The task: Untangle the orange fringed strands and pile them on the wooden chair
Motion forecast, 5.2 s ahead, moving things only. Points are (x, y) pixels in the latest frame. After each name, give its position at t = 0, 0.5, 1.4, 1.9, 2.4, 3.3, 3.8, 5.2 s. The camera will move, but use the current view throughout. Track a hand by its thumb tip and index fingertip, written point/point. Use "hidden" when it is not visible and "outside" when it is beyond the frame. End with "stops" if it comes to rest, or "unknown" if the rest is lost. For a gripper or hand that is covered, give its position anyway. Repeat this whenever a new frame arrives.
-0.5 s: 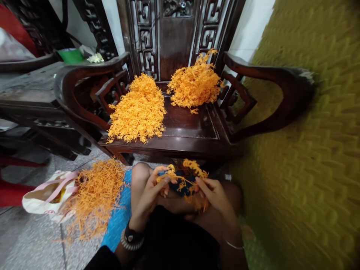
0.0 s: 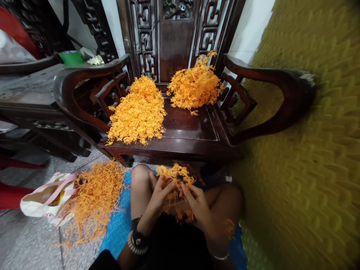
tangled orange fringed strands: (178, 182) (175, 179) (169, 187) (170, 194) (178, 204) (173, 208) (173, 210) (179, 213)
orange fringed strand: hidden hidden hidden hidden (152, 180) (136, 177) (137, 179) (148, 166)
left hand: (176, 180)/(175, 175) (175, 181)/(176, 181) (156, 170)/(160, 172) (167, 176)/(172, 177) (155, 175)/(160, 185) (127, 168)/(141, 179) (130, 169)/(143, 178) (143, 140)/(136, 151)
right hand: (181, 183)/(181, 196) (179, 181)/(177, 193) (170, 191)/(169, 199) (171, 190)/(164, 195) (176, 197)/(166, 217) (169, 203)/(160, 229) unknown

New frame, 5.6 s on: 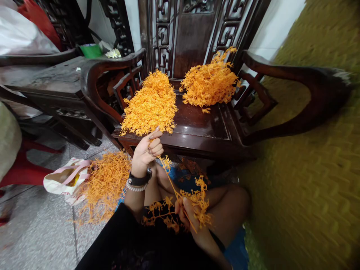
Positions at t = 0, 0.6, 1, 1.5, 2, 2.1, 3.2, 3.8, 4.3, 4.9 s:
tangled orange fringed strands: (190, 206) (193, 208) (197, 209) (201, 211) (203, 209) (203, 208) (201, 188) (178, 202) (182, 214) (199, 170)
orange fringed strand: (160, 157) (165, 154) (169, 151) (173, 150) (146, 92) (149, 100) hidden hidden hidden hidden
left hand: (156, 131)/(150, 140) (161, 123)/(156, 131) (166, 117)/(161, 126) (170, 110)/(168, 119) (145, 87)/(144, 92) (151, 95)/(150, 96) (186, 164)/(190, 170) (126, 155)/(123, 180) unknown

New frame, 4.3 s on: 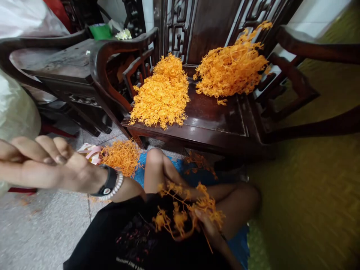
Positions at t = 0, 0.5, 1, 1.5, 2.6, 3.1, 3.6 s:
tangled orange fringed strands: (188, 208) (210, 167) (210, 163) (179, 196) (207, 187) (232, 175) (235, 170)
orange fringed strand: hidden hidden hidden hidden (163, 227) (121, 100) (153, 85)
right hand: (197, 202)/(197, 225) (204, 173)/(205, 187) (216, 166)/(221, 166) (180, 188)/(172, 179) (185, 235)/(195, 238) (240, 184)/(233, 197) (240, 180)/(224, 173)

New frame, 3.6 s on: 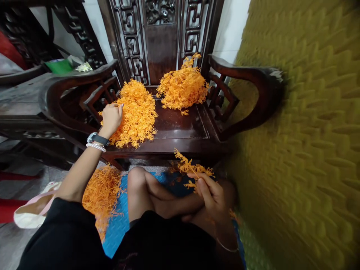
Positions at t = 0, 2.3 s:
left hand: (123, 106)/(122, 111) (106, 144)/(105, 156)
right hand: (198, 179)/(187, 175) (213, 165)/(211, 180)

